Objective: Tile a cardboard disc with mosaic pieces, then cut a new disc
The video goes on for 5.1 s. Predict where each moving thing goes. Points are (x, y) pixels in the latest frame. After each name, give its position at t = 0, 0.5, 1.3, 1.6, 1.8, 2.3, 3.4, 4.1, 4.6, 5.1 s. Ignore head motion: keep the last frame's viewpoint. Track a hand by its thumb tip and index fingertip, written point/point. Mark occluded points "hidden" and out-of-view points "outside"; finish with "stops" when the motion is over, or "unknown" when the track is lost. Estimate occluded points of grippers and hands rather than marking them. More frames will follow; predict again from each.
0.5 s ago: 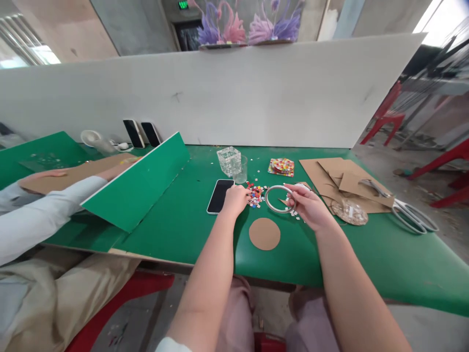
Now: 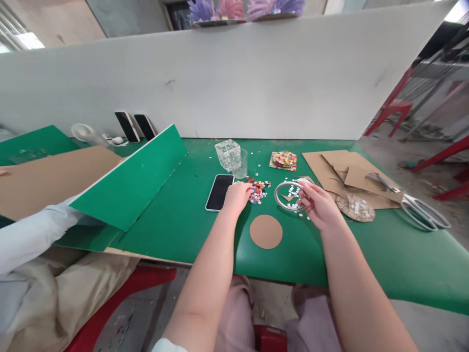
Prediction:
thin white tape roll: (290, 196) (289, 196) (291, 197) (290, 196) (291, 197) (292, 192) (282, 199) (277, 196) (274, 196) (273, 196)
small red mosaic tile: hidden hidden (251, 186) (251, 187) (250, 187) (253, 178) (261, 186) (268, 197) hidden hidden
left hand: (253, 190)/(254, 190) (254, 187)/(256, 185) (249, 189)/(254, 184) (249, 189)/(255, 186) (249, 189)/(255, 186) (252, 180)/(252, 175) (261, 190)/(257, 180) (274, 199)/(262, 195) (271, 201)/(268, 200) (271, 207)/(271, 206)
right hand: (303, 185)/(300, 184) (304, 185)/(300, 184) (304, 186)/(301, 184) (303, 186)/(301, 184) (304, 186)/(301, 184) (302, 189)/(297, 181) (285, 202)/(279, 195) (271, 207)/(265, 208) (273, 198)/(268, 199) (271, 204)/(267, 205)

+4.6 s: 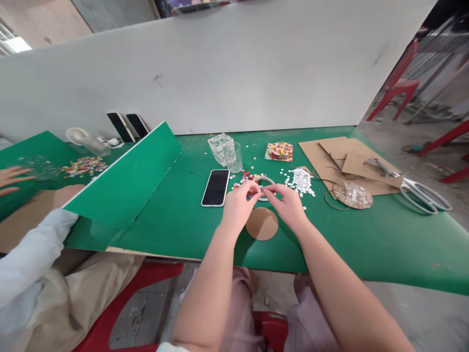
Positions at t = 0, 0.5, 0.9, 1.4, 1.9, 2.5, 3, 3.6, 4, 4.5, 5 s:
left hand: (264, 194)/(260, 193) (264, 200)/(265, 198) (266, 200)/(267, 198) (268, 195)/(267, 189) (268, 195)/(267, 192) stops

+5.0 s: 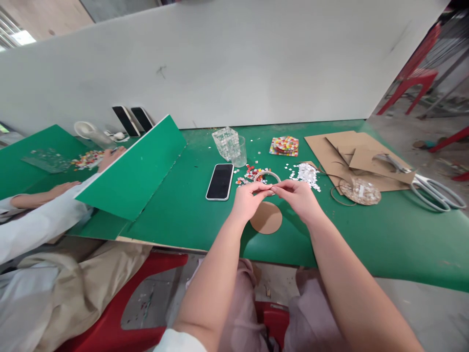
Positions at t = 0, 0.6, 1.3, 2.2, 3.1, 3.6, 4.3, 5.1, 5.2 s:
right hand: (272, 188)/(270, 189) (274, 188)/(271, 192) (276, 190)/(273, 192) (277, 186)/(274, 188) (276, 187)/(275, 189) (276, 190)/(272, 189) (277, 188)/(273, 189) (281, 196)/(281, 188) (281, 197)/(280, 187)

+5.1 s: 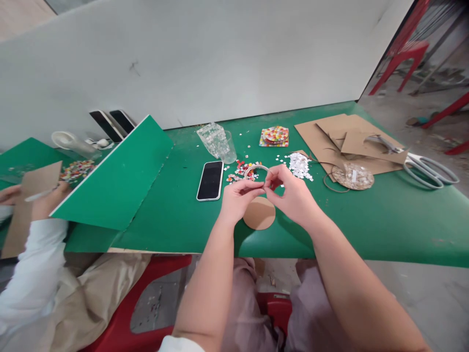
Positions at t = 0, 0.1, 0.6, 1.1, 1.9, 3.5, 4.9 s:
small red mosaic tile: hidden hidden (262, 186) (260, 185) (262, 185) (262, 184) (265, 202)
left hand: (266, 191)/(262, 184) (266, 192)/(263, 185) (262, 188)/(259, 183) (262, 190)/(257, 183) (264, 189)/(260, 183) (262, 187)/(259, 180) (216, 179)/(207, 173)
right hand: (269, 190)/(268, 182) (269, 192)/(267, 182) (273, 187)/(276, 176) (266, 185)/(260, 186) (265, 186)/(264, 189) (265, 181)/(267, 185) (362, 186)/(360, 187)

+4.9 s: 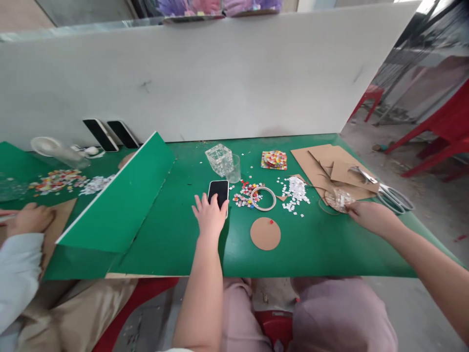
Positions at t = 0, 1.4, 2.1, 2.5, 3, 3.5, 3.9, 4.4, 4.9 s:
thin white tape roll: (263, 198) (263, 198) (263, 198) (263, 198) (267, 192) (270, 186) (266, 198) (267, 210) (265, 208)
small red mosaic tile: (271, 222) (273, 222) (270, 212) (254, 196) (254, 204) (252, 197) (252, 202) (252, 205) (252, 206)
left hand: (226, 200)/(216, 193) (227, 200)/(217, 190) (271, 212)/(274, 210) (254, 197)/(256, 196) (254, 202)/(257, 205) (250, 199)/(254, 195) (254, 204)/(252, 200) (252, 206)/(251, 199) (254, 209)/(251, 202)
right hand: (349, 209)/(347, 210) (275, 224)/(275, 222) (273, 214)/(271, 214) (267, 205)/(262, 197) (267, 203)/(265, 202) (276, 181)/(272, 175) (274, 195)/(268, 190) (271, 209)/(262, 200) (276, 210)/(265, 205)

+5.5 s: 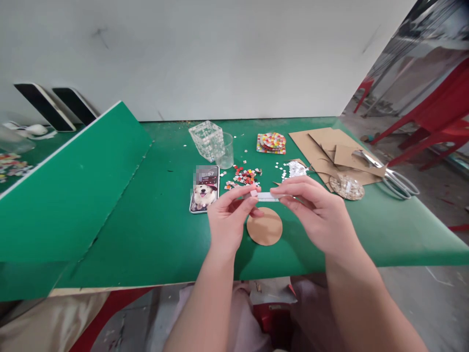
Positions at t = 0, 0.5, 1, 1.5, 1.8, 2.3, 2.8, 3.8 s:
thin white tape roll: (268, 198) (265, 199) (277, 205) (289, 213) (292, 215) (292, 214) (291, 212) (287, 205)
small red mosaic tile: (254, 194) (250, 191) (261, 196) (269, 201) (276, 205) stops
left hand: (258, 196)/(254, 186) (253, 193)/(249, 184) (262, 199)/(262, 189) (270, 206)/(271, 195) (278, 211)/(277, 201) (277, 212)/(277, 199) (277, 212)/(276, 199) (258, 193)/(271, 201)
right hand: (286, 198)/(272, 196) (279, 200)/(271, 192) (289, 202)/(282, 200) (285, 199)/(279, 172) (285, 202)/(279, 170) (284, 203)/(278, 169) (283, 203)/(277, 172) (284, 203)/(267, 188)

